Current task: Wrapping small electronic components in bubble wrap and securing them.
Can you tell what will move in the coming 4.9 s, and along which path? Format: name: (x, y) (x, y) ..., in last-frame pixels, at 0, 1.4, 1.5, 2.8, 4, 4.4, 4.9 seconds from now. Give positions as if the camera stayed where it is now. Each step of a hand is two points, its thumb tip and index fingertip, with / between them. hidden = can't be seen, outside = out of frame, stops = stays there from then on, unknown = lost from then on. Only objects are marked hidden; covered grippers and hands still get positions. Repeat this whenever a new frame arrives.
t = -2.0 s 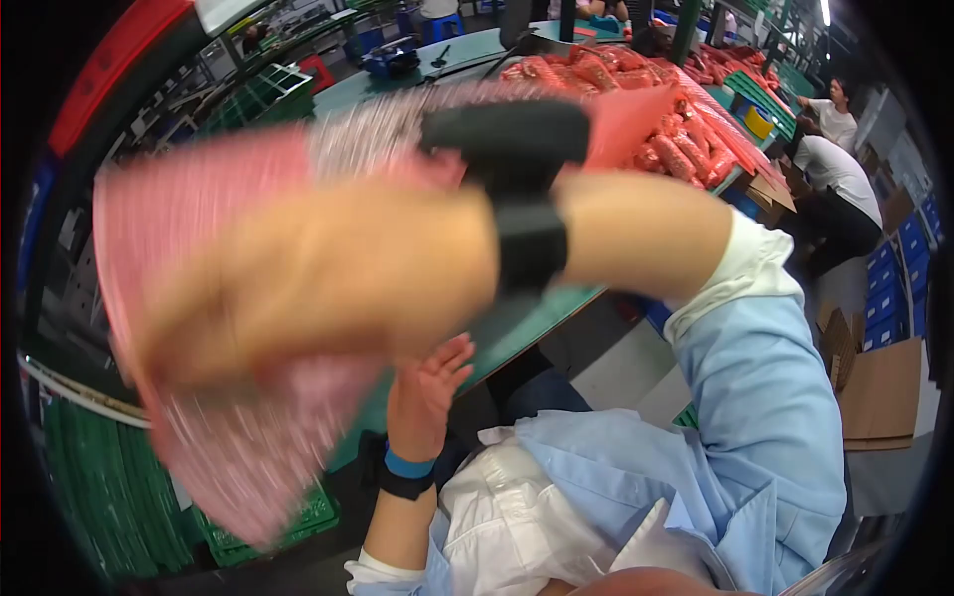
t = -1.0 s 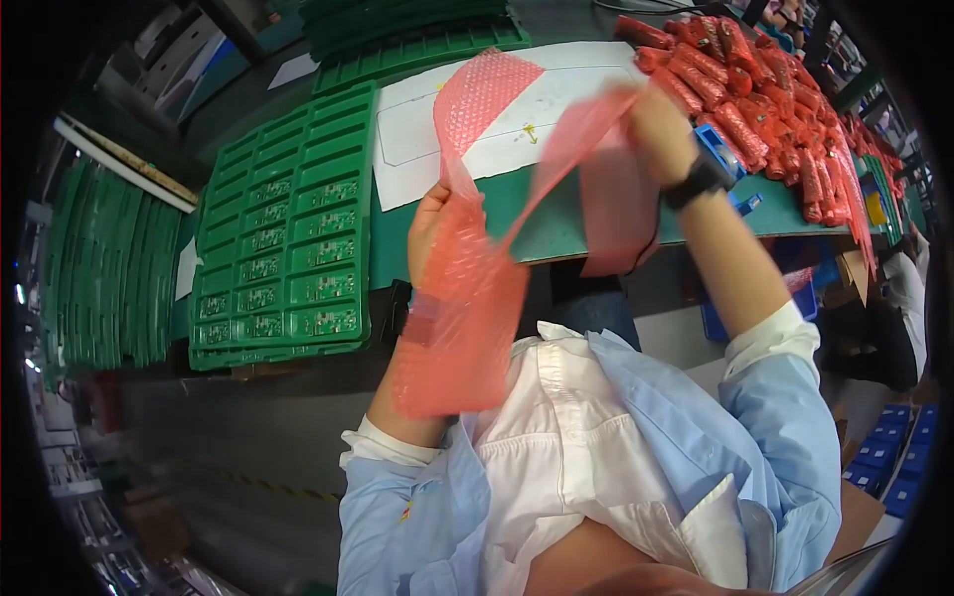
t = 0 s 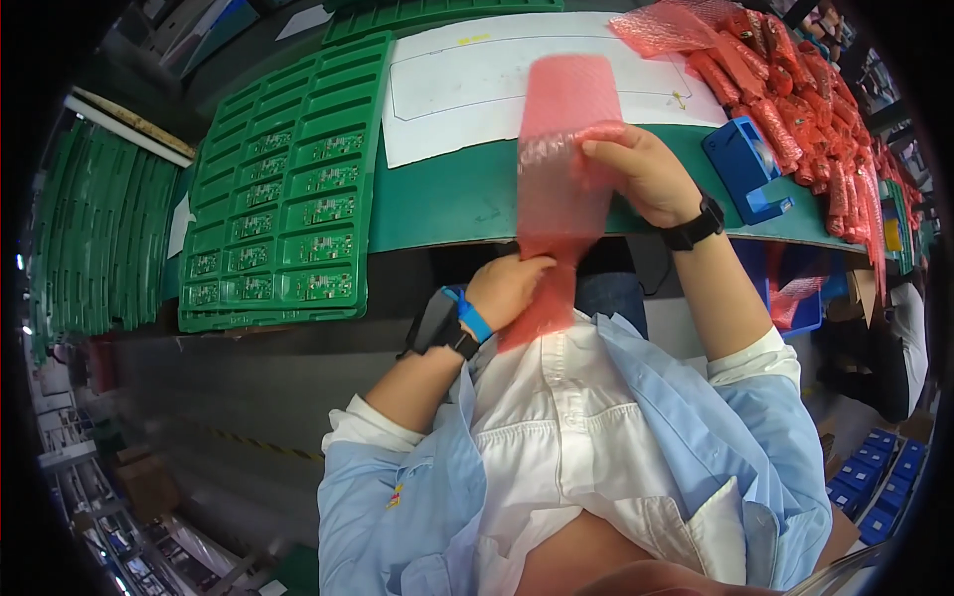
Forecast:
pink bubble wrap strip: (563, 194) (598, 354) (589, 375) (543, 155) hidden (542, 147) (542, 147)
small green circuit board: (337, 146) (337, 146) (337, 146) (337, 146) (337, 146) (338, 151) (368, 150)
left hand: (535, 279)/(550, 257) (546, 257)/(551, 252) (542, 262)/(544, 255) (571, 258)/(558, 213) (330, 183)/(315, 176) (316, 149)/(312, 150) (352, 142)/(344, 143)
right hand: (584, 145)/(567, 138) (597, 302)/(578, 254) (584, 324)/(563, 287) (560, 185)/(552, 134) unknown

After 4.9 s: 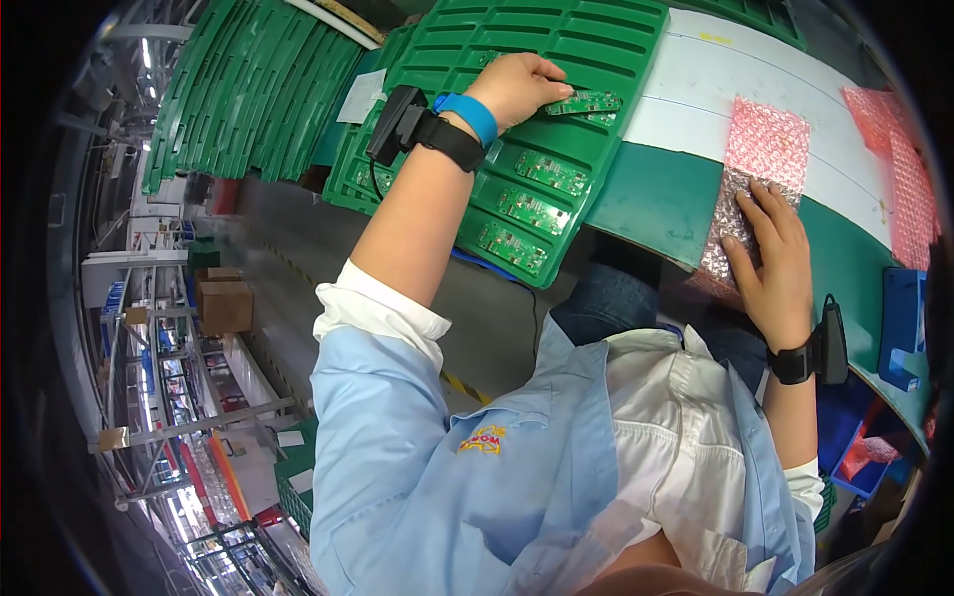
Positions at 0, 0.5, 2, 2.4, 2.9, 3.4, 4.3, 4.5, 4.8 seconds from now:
small green circuit board: (584, 104) (655, 87) (669, 135) (669, 135) (669, 135) (669, 135) (669, 135) hidden hidden
small green circuit board: (552, 174) (552, 174) (466, 151) hidden hidden hidden hidden hidden hidden
small green circuit board: (534, 212) (534, 212) (534, 212) (476, 205) (435, 185) hidden hidden hidden hidden
small green circuit board: (513, 247) (513, 247) (513, 247) (513, 247) (513, 247) (455, 239) (642, 93) (652, 76) (652, 76)
left hand: (569, 88)/(559, 85) (632, 63)/(615, 37) (475, 171)/(465, 145) (475, 219)/(481, 186) (449, 205)/(454, 177) (441, 247)/(460, 222) (663, 122)/(638, 95) (648, 109)/(616, 63) (504, 129)/(485, 97)

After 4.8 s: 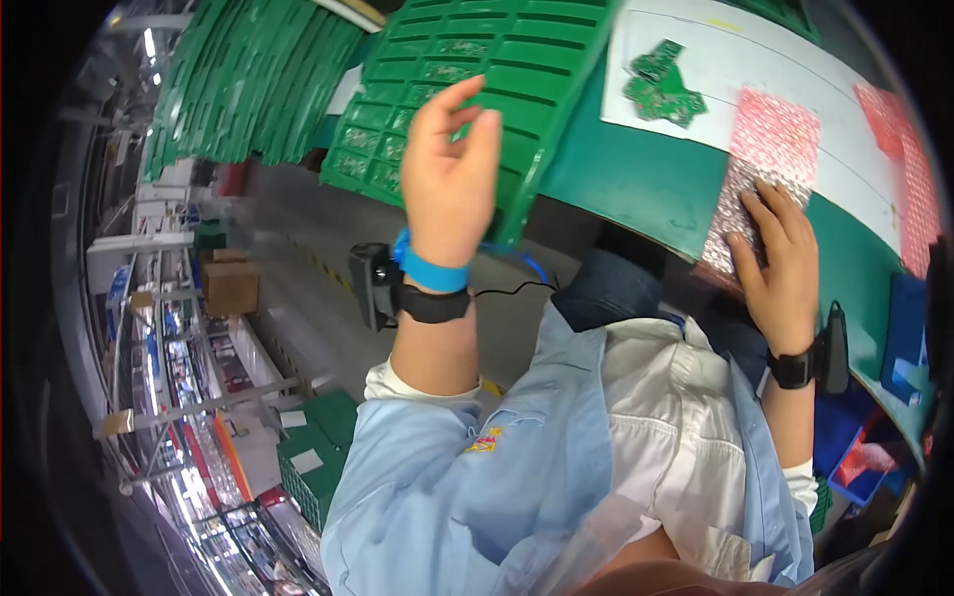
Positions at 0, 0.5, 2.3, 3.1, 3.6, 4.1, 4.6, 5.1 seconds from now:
bunch of green circuit boards: (397, 182) (405, 181) (415, 137) (408, 135) (428, 117) (416, 82) (459, 73) (604, 52)
left hand: (495, 111)/(476, 79) (409, 166)/(406, 165) (418, 149)/(431, 117) (412, 141)/(414, 125) (430, 123)/(436, 101) (429, 90)/(421, 68) (455, 86)/(459, 68) (609, 35)/(584, 27)

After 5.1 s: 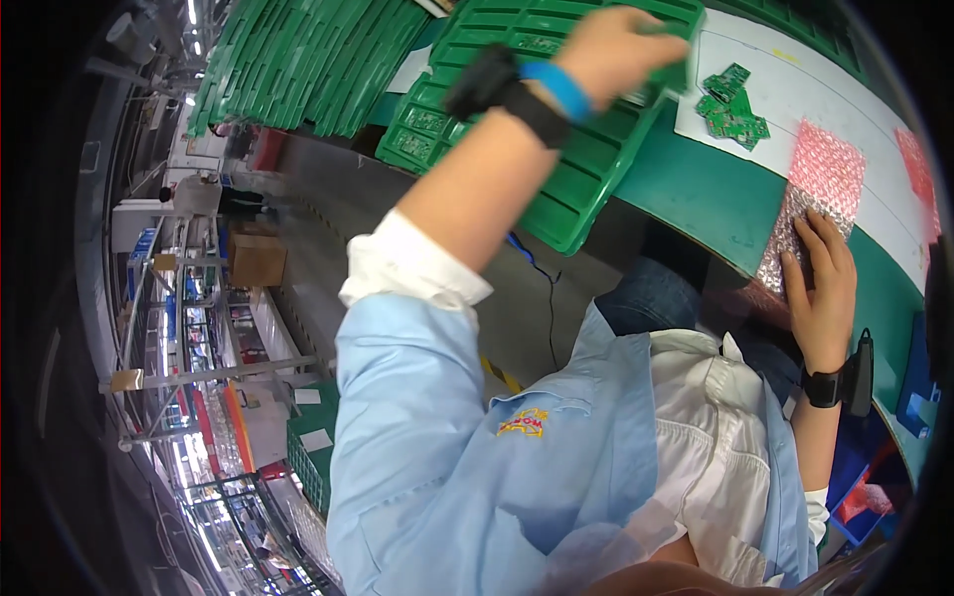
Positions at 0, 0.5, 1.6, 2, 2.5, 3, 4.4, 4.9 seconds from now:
bunch of green circuit boards: (671, 67) (724, 102) stops
small green circuit board: hidden hidden (724, 53) (817, 154) (820, 196) (824, 203) (858, 198) (829, 224)
left hand: (678, 52)/(650, 40) (730, 51)/(680, 13) (782, 301)/(798, 258) (781, 301)/(796, 258) (814, 268)/(821, 211) (807, 273)/(821, 220) stops

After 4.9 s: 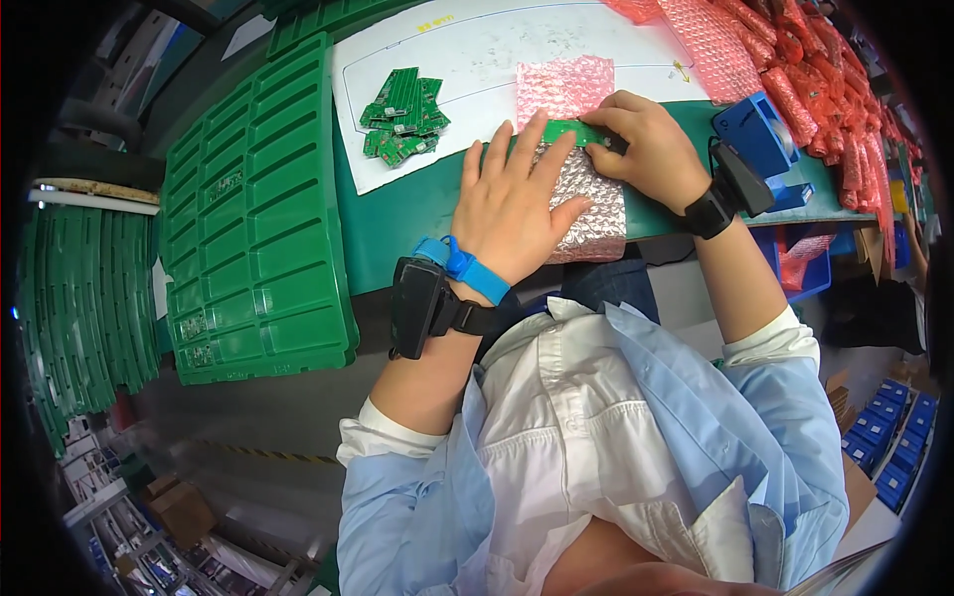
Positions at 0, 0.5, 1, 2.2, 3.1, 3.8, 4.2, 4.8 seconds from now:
pink bubble wrap strip: (578, 167) (577, 163) (567, 186) (570, 183) (576, 178) stops
small green circuit board: hidden hidden hidden hidden hidden hidden (399, 95) (567, 94)
left hand: (582, 200)/(565, 139) (581, 200)/(569, 146) (570, 185)/(543, 137) (604, 240)/(575, 176) (600, 219)/(580, 167) (605, 213)/(582, 166) (604, 214)/(591, 174) (603, 214)/(582, 164)
right hand: (594, 146)/(586, 116) (588, 69)/(587, 53) (588, 182)/(581, 164) (579, 145)/(581, 132) (615, 148)/(599, 133) (411, 133)/(406, 88) (387, 113)/(404, 90) (604, 101)/(592, 82)

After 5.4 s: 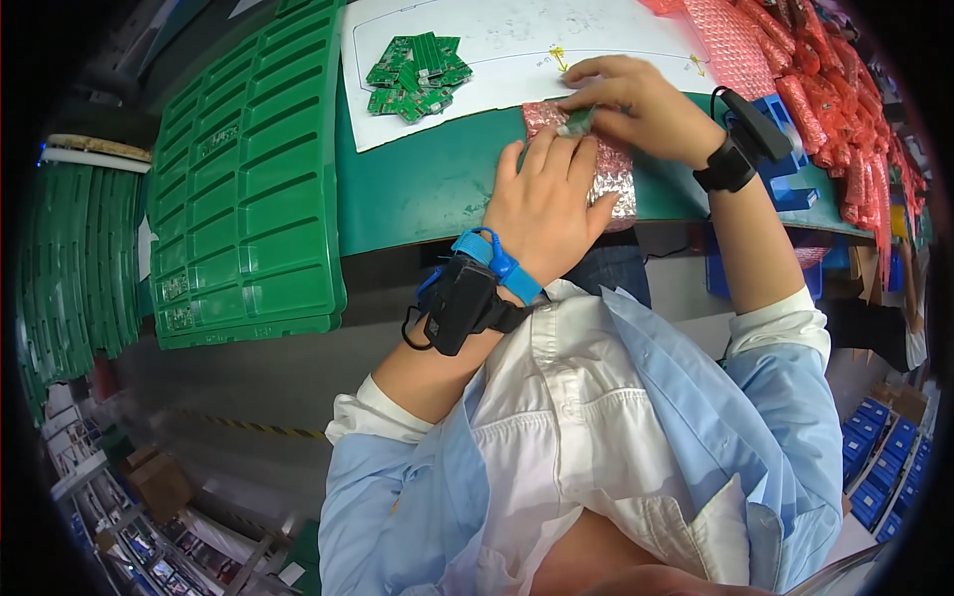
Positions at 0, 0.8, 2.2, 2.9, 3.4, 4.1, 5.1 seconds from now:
pink bubble wrap strip: (589, 156) (589, 158) (586, 173) (589, 168) (580, 190) hidden (595, 183)
small green circuit board: hidden hidden hidden hidden (430, 62) (416, 58) (564, 139)
left hand: (607, 199)/(588, 146) (608, 201)/(590, 143) (593, 205)/(589, 167) (591, 205)/(587, 170) (583, 204)/(582, 176) (580, 205)/(572, 182) (588, 208)/(585, 171)
right hand: (595, 111)/(560, 86) (603, 132)/(593, 99) (597, 153)/(594, 144) (432, 71)/(400, 40) (412, 81)/(436, 64) (415, 76)/(433, 52) (595, 157)/(580, 131)

